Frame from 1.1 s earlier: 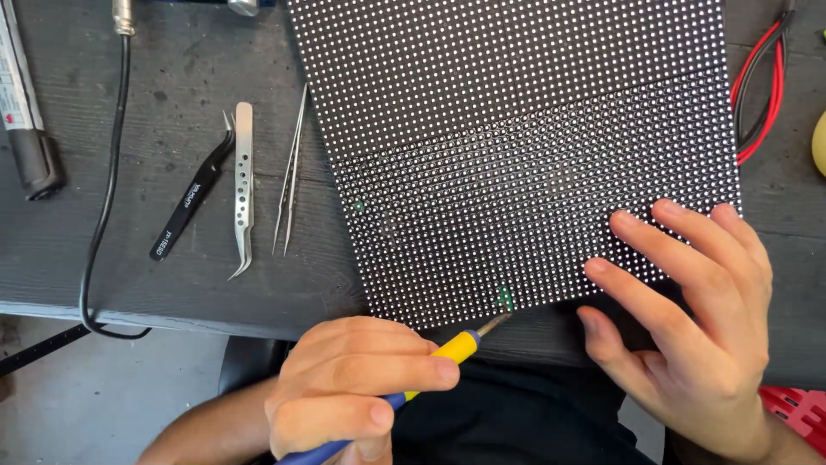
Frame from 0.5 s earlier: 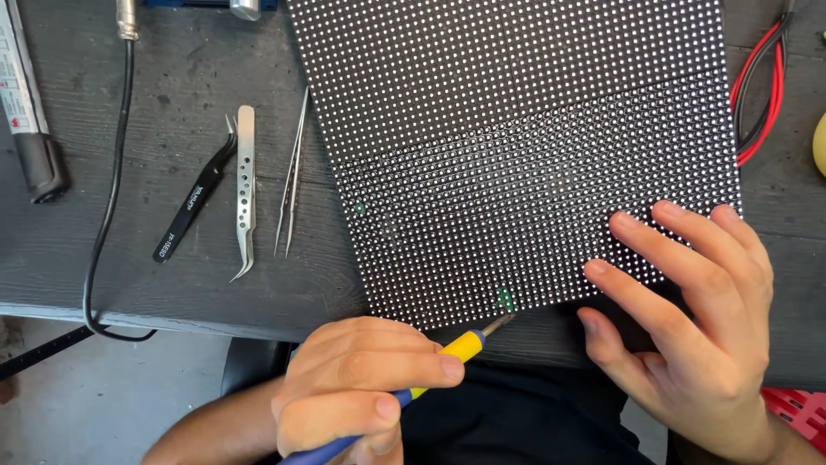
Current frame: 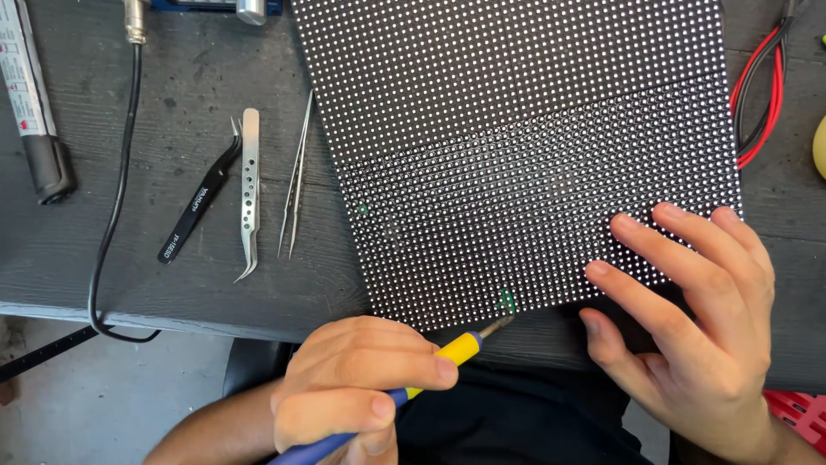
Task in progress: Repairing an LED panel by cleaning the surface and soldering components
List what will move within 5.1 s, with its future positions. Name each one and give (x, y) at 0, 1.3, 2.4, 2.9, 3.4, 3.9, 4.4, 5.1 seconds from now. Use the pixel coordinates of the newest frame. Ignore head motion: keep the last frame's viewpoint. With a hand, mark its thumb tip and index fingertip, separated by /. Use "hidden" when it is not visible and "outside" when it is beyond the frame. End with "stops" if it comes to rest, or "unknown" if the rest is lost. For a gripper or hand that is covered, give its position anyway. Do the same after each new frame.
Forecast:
blue and yellow soldering iron: (399, 395) (414, 393) (413, 389) (310, 429) (257, 440) outside (361, 458) (414, 396)
left hand: (371, 422)/(385, 412) (393, 429)/(393, 407) (396, 422)/(398, 399) outside/(278, 438) outside/(224, 425) outside outside/(355, 457) (386, 432)/(399, 405)
right hand: (592, 305)/(595, 269) (591, 307)/(594, 271) (589, 308)/(592, 272) (534, 361)/(573, 293) (503, 354)/(498, 312) (497, 375)/(499, 339) (597, 341)/(595, 312) (600, 297)/(603, 277)

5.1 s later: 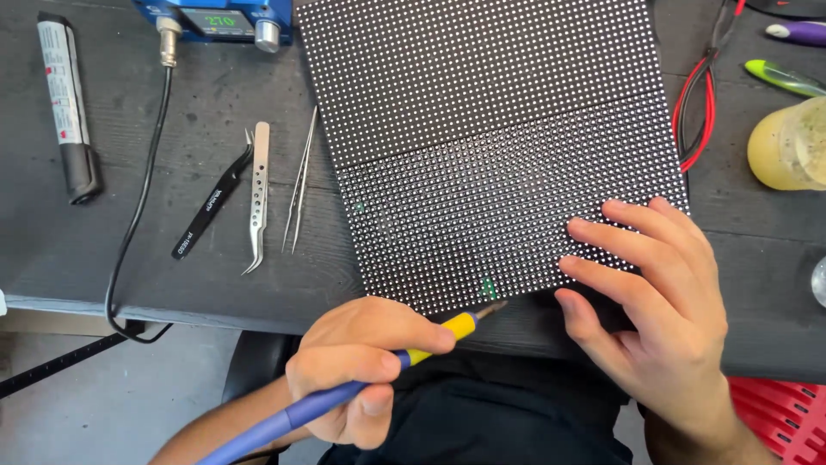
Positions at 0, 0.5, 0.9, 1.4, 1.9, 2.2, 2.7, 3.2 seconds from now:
blue and yellow soldering iron: (401, 359) (398, 357) (389, 359) (398, 357) (393, 366) (405, 366) (397, 361) (351, 381)
left hand: (378, 388)/(389, 367) (377, 381)/(384, 365) (362, 383)/(373, 365) (375, 383)/(386, 363) (369, 395)/(381, 379) (378, 398)/(393, 378) (373, 386)/(388, 369) (312, 398)/(337, 380)

